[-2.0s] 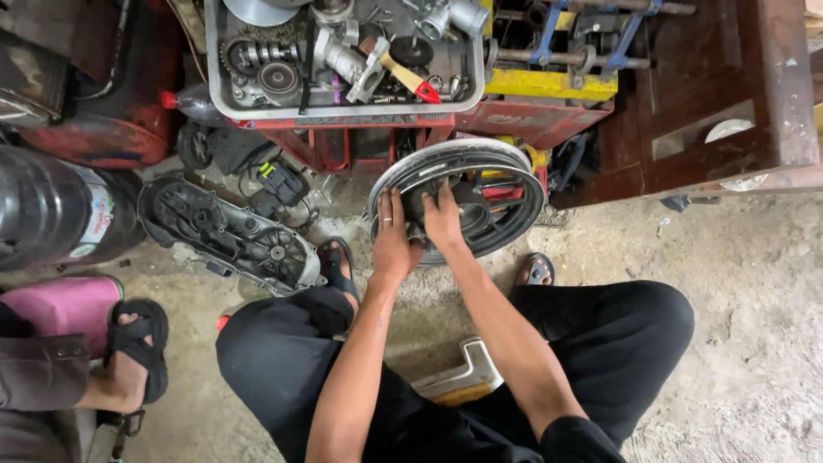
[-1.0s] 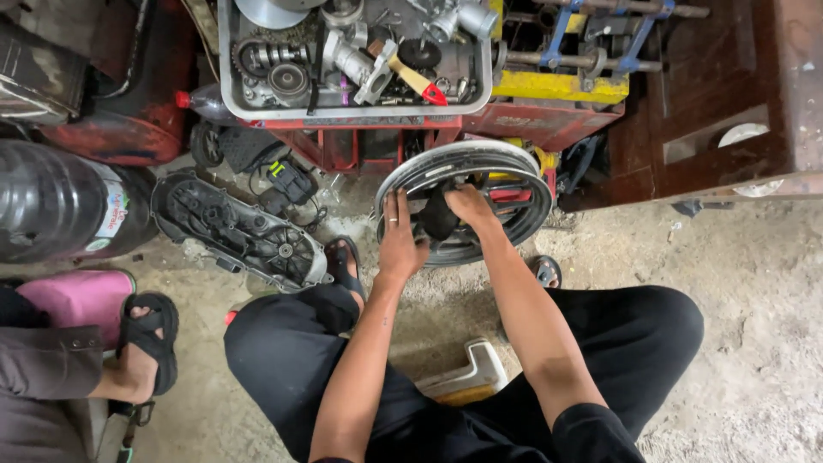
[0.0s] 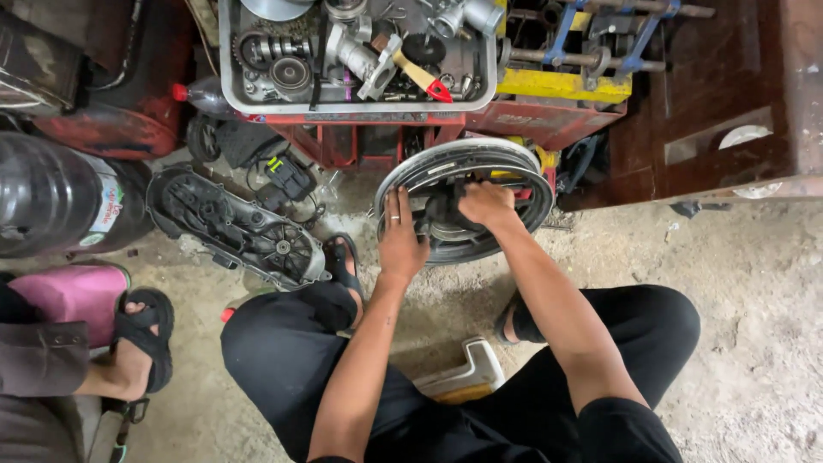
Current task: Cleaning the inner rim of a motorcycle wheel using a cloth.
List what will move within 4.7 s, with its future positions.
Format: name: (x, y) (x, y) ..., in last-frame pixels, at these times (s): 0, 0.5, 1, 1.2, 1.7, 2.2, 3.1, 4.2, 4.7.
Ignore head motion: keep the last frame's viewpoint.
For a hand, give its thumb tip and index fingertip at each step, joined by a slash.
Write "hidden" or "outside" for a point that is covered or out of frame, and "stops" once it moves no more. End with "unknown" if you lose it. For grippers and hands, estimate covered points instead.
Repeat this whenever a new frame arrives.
dark cleaning cloth: (453, 205) (451, 199) (435, 222) (466, 202) (435, 212) (438, 206) (436, 203) (431, 221) (446, 242)
right hand: (469, 198)/(472, 197) (448, 208)/(455, 207) (436, 240)/(437, 217) (453, 222)/(458, 200) (429, 231)/(435, 207) (429, 220)/(442, 200) (442, 212)/(441, 204) (434, 243)/(434, 233) (454, 257)/(448, 231)

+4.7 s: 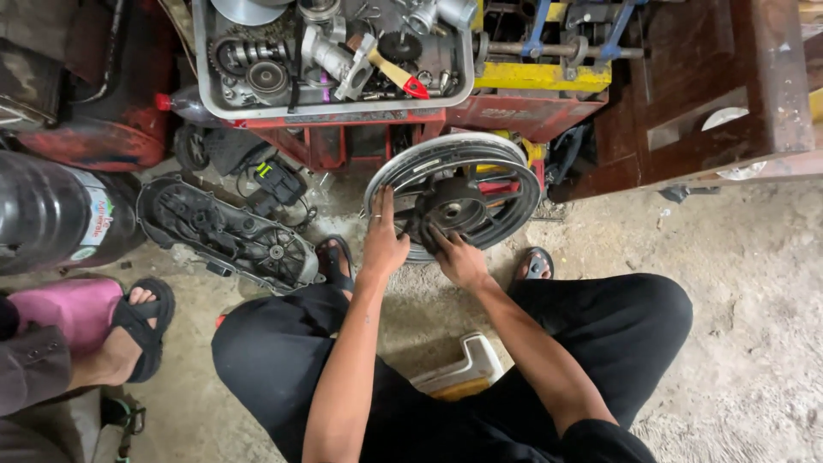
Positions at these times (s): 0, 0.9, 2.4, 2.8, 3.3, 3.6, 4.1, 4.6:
dark cleaning cloth: (432, 237) (445, 238) (489, 251) (541, 183) (532, 191) (530, 195) (535, 206) (508, 229)
left hand: (403, 234)/(389, 185) (398, 233)/(390, 184) (406, 217)/(372, 192) (392, 237)/(362, 217) (380, 232)/(366, 227) (375, 234)/(366, 230) (392, 224)/(379, 230) (395, 196)/(378, 203)
right hand: (441, 252)/(434, 226) (448, 256)/(448, 233) (497, 238)/(500, 232) (560, 182)/(565, 167) (538, 184)/(556, 171) (541, 190)/(555, 174) (550, 204)/(559, 185) (527, 222)/(533, 211)

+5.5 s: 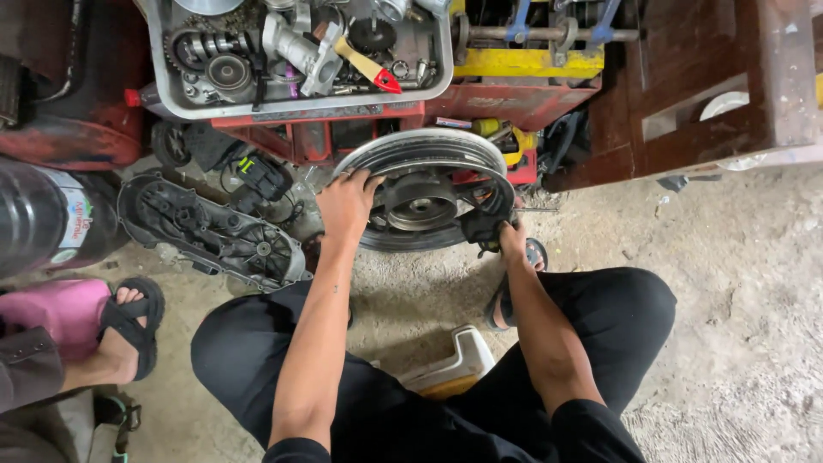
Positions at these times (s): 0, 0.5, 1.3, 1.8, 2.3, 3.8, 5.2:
dark cleaning cloth: (482, 228) (482, 242) (487, 195) (491, 191) (493, 192) (471, 196) (472, 214)
left hand: (381, 178)/(366, 181) (376, 199)/(356, 162) (391, 201)/(382, 164) (400, 200)/(396, 161) (399, 199)/(394, 159) (400, 201)/(395, 159) (398, 209)/(394, 162)
right hand: (500, 224)/(506, 208) (496, 229)/(501, 227) (475, 214)/(481, 188) (477, 210)/(487, 182) (489, 209)/(490, 184) (472, 207)/(470, 191) (474, 222)/(480, 202)

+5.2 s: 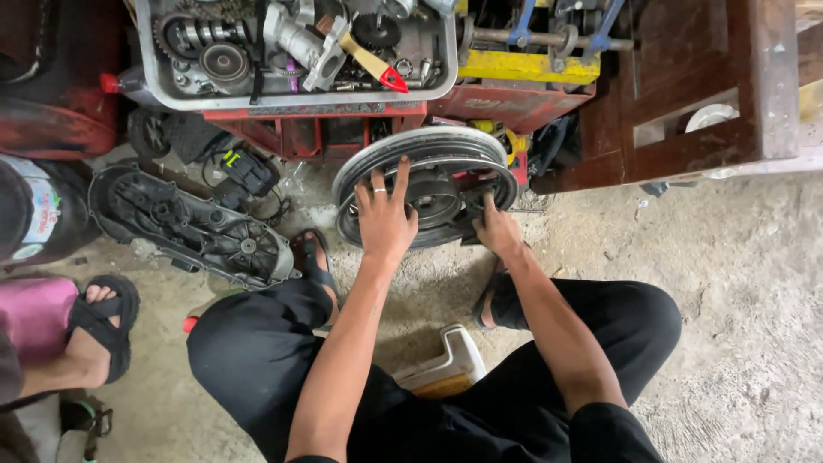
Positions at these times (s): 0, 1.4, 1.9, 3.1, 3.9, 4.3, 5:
dark cleaning cloth: (475, 213) (454, 199) (448, 187) (418, 196) (481, 180) (462, 179) (482, 183)
right hand: (477, 222)/(483, 202) (446, 195)/(454, 189) (445, 199)/(452, 190) (405, 195)/(418, 190) (476, 197)/(482, 165) (461, 194)/(464, 173) (486, 204)/(492, 172)

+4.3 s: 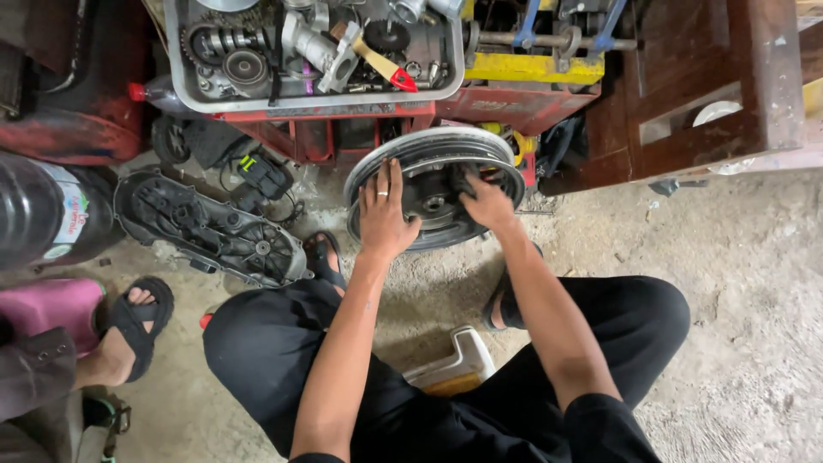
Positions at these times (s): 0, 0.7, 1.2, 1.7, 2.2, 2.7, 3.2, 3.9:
dark cleaning cloth: (464, 180) (483, 183) (476, 189) (476, 189) (473, 184) (475, 176) (474, 179) (459, 181)
right hand: (463, 195)/(466, 174) (488, 204)/(493, 172) (497, 173)/(488, 173) (495, 183)/(503, 177) (498, 172)/(496, 173) (470, 185)/(483, 170) (473, 176)/(485, 167) (451, 189)/(464, 176)

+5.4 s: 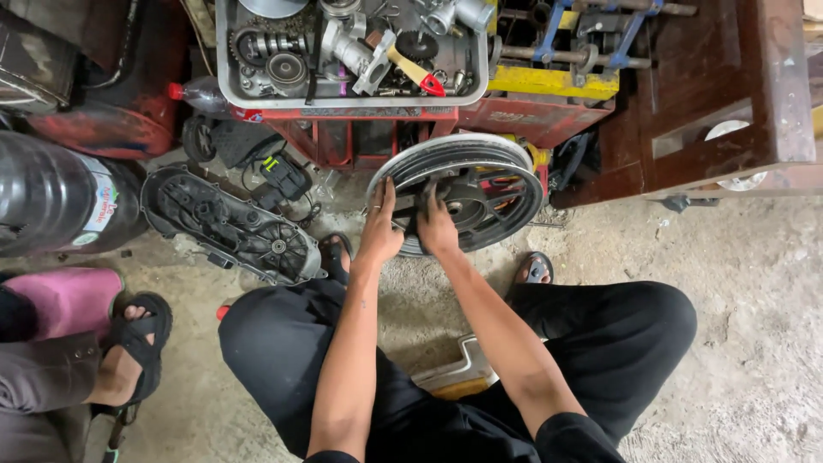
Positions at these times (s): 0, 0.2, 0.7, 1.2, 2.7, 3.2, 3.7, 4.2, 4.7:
dark cleaning cloth: (428, 197) (425, 195) (430, 196) (439, 201) (425, 214) (420, 236) (469, 219) (423, 232) (477, 222)
left hand: (397, 228)/(390, 179) (397, 229)/(390, 180) (401, 227)/(390, 182) (397, 229)/(385, 185) (397, 231)/(377, 189) stops
right hand: (420, 214)/(429, 189) (417, 213)/(426, 187) (425, 206)/(438, 185) (452, 191)/(463, 191) (423, 235)/(422, 215) (419, 247)/(418, 228) (464, 242)/(467, 219) (432, 226)/(433, 222) (483, 240)/(475, 221)

